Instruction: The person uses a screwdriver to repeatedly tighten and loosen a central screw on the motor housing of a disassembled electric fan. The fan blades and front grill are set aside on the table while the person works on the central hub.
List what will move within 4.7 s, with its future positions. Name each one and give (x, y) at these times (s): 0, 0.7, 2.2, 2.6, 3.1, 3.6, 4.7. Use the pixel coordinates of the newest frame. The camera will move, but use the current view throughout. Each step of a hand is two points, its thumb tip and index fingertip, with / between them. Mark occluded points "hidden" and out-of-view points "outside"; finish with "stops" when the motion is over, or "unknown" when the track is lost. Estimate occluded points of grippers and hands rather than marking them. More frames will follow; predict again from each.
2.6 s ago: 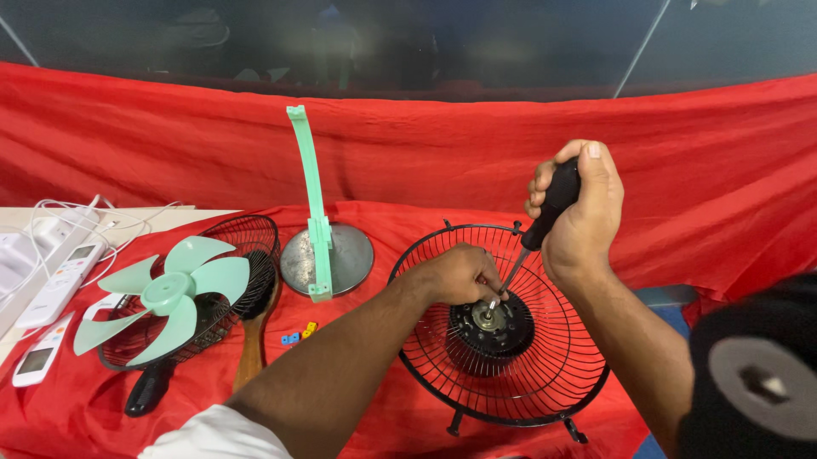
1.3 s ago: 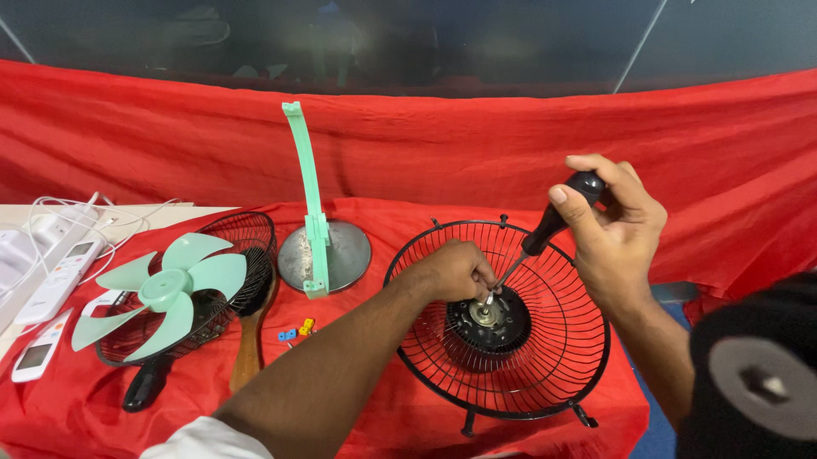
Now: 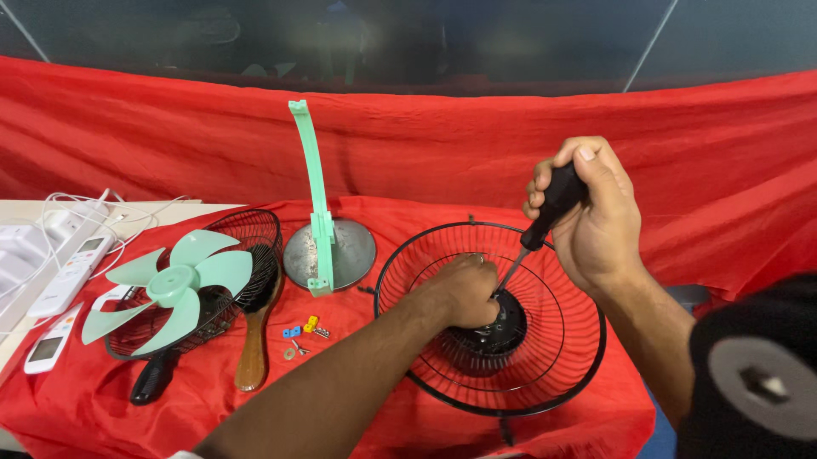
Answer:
black-handled screwdriver: (544, 224) (533, 231) (555, 242) (543, 237) (538, 245) (557, 240) (554, 245)
left hand: (488, 302)/(482, 289) (508, 313)/(492, 307) (498, 304)/(503, 306) (502, 296)/(512, 301) (500, 309)/(512, 293) (505, 319)/(504, 299) (518, 352)/(514, 282)
right hand: (586, 149)/(564, 160) (565, 154)/(538, 177) (594, 176)/(565, 222) (583, 162)/(544, 183) (568, 187)/(537, 226) (609, 168)/(578, 178) (570, 226)/(574, 177)

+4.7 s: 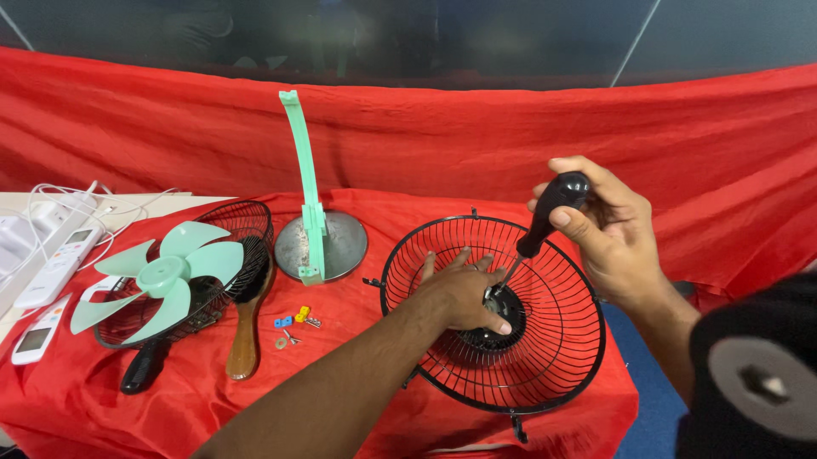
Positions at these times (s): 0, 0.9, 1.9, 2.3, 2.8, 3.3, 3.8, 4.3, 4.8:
left hand: (506, 338)/(502, 271) (511, 321)/(508, 271) stops
right hand: (554, 213)/(558, 165) (551, 187)/(553, 158) (574, 187)/(575, 163) (608, 192)/(585, 170) (551, 187)/(561, 156) (545, 191)/(554, 156) (541, 204)/(540, 167) (539, 191)/(537, 157) (545, 200)/(544, 167)

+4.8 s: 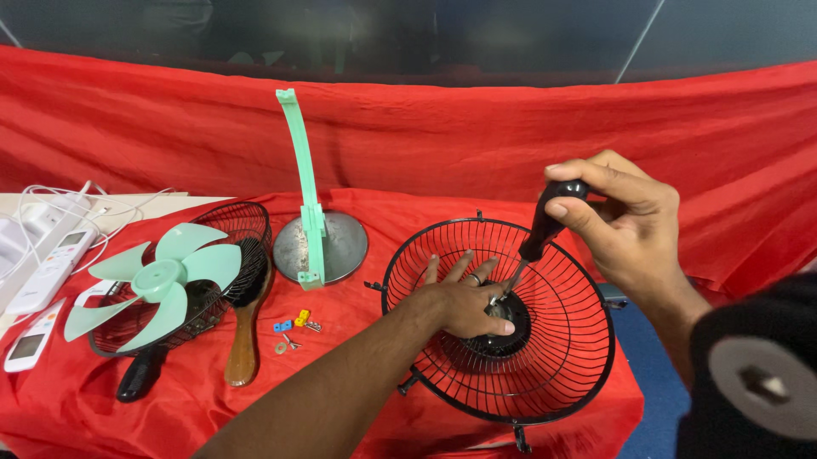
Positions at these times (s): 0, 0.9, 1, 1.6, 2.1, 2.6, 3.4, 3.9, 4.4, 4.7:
black-handled screwdriver: (540, 236) (556, 232) (554, 232) (558, 240) (563, 234) (560, 238) (542, 231) (556, 234) (561, 232) (551, 233)
left hand: (512, 332)/(509, 284) (508, 336)/(508, 282) (506, 337)/(508, 284) (509, 334)/(511, 284) (505, 314)/(493, 296) (487, 303)/(495, 301) (484, 305)/(494, 298) (487, 307)/(500, 300) (511, 330)/(496, 294) (511, 331)/(488, 300)
right hand: (553, 206)/(552, 171) (572, 193)/(581, 157) (568, 192)/(577, 156) (593, 215)/(580, 185) (578, 193)/(585, 166) (579, 212)/(576, 178) (542, 205)/(550, 159) (572, 208)/(569, 170) (574, 200)/(575, 161) (561, 208)/(560, 166)

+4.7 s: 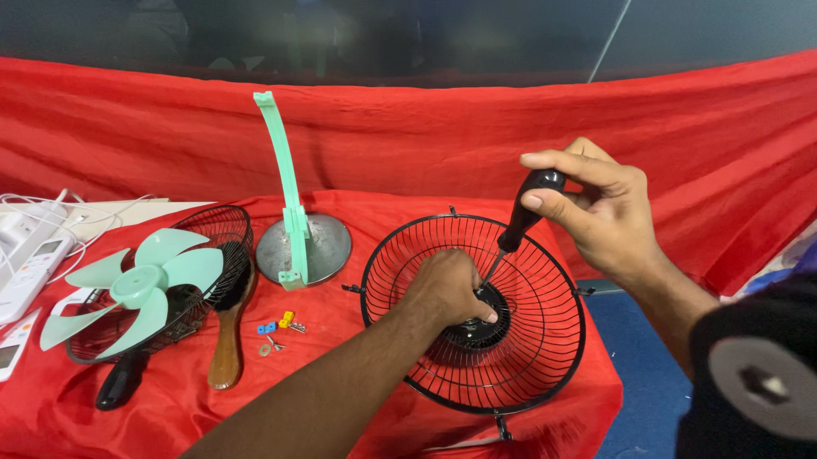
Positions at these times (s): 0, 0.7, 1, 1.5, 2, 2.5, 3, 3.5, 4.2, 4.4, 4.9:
black-handled screwdriver: (520, 224) (516, 224) (515, 219) (512, 229) (510, 226) (507, 227) (506, 217) (501, 222) (515, 214) stops
left hand: (490, 323)/(468, 294) (489, 325)/(467, 294) (490, 325)/(468, 296) (487, 325)/(468, 293) (489, 325)/(469, 291) (488, 324)/(470, 292) (482, 304)/(472, 293) (485, 305)/(470, 293) (479, 304)/(471, 290) stops
right hand: (528, 200)/(525, 160) (518, 186)/(512, 160) (518, 186)/(522, 147) (540, 204)/(522, 175) (509, 186)/(511, 161) (529, 192)/(512, 176) (505, 182)/(507, 149) (516, 189)/(502, 165) (516, 174)/(516, 148) (526, 177)/(520, 150) (536, 179)/(519, 154)

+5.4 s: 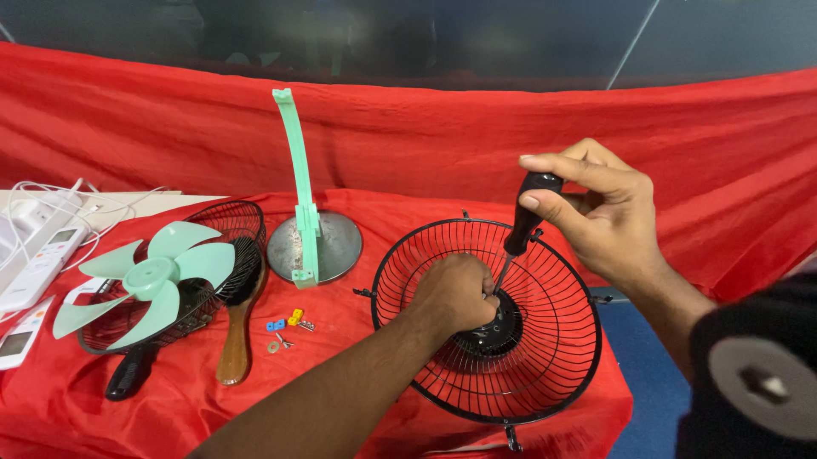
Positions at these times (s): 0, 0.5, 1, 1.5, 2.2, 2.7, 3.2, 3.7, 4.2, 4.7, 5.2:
black-handled screwdriver: (523, 227) (529, 230) (526, 226) (537, 230) (563, 230) (549, 273) (548, 274) (543, 282) (572, 274) (550, 230) (545, 217)
left hand: (488, 303)/(484, 295) (483, 301)/(490, 291) (489, 302)/(485, 298) (498, 312)/(486, 294) (390, 272)/(353, 229) (388, 273)/(399, 263) (392, 263)/(402, 266) (394, 273)/(400, 265) (403, 271)/(404, 263) (407, 266)/(401, 246) (404, 261)/(384, 217)
right hand: (527, 198)/(525, 159) (555, 202)/(539, 170) (533, 202)/(534, 158) (575, 202)/(557, 166) (550, 240)/(544, 200) (538, 288)/(539, 261) (541, 291)/(536, 257) (543, 297)/(526, 250) (552, 291)/(521, 265) (543, 245)/(510, 227) (547, 236)/(515, 217)

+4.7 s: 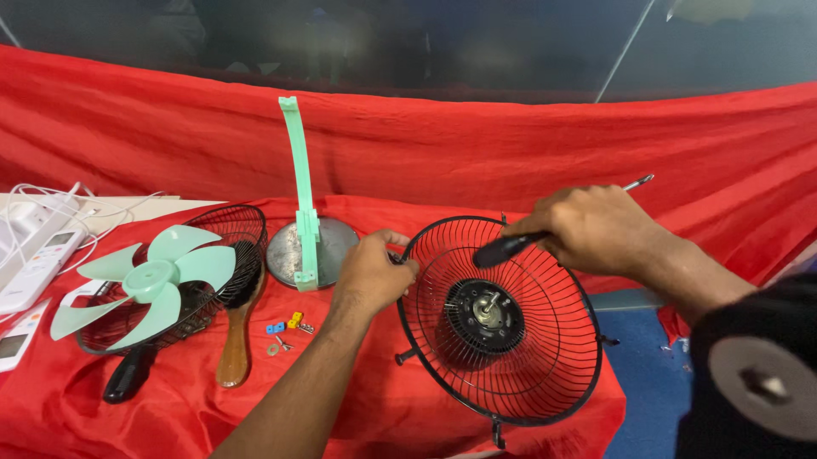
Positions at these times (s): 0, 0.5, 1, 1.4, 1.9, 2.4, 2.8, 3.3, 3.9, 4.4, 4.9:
black-handled screwdriver: (546, 232) (541, 220) (553, 207) (582, 227) (562, 306) (515, 344) (499, 338) (496, 333) (504, 324) (500, 330) (513, 327)
left hand: (409, 267)/(402, 248) (405, 263)/(385, 220) (417, 291)/(414, 274) (417, 301)/(387, 291) (427, 270)/(404, 219) (413, 261)/(433, 241) (434, 233)/(447, 223) (488, 296)/(486, 296) (505, 273)/(480, 270) (487, 302)/(484, 285) (480, 305)/(485, 295)
right hand: (539, 246)/(508, 229) (543, 238)/(513, 219) (547, 224)/(532, 190) (554, 238)/(547, 224) (569, 330)/(559, 299) (512, 408)/(499, 345) (484, 395)/(484, 353) (464, 378)/(485, 354) (483, 368)/(493, 325) (480, 367)/(494, 340) (510, 349)/(509, 336)

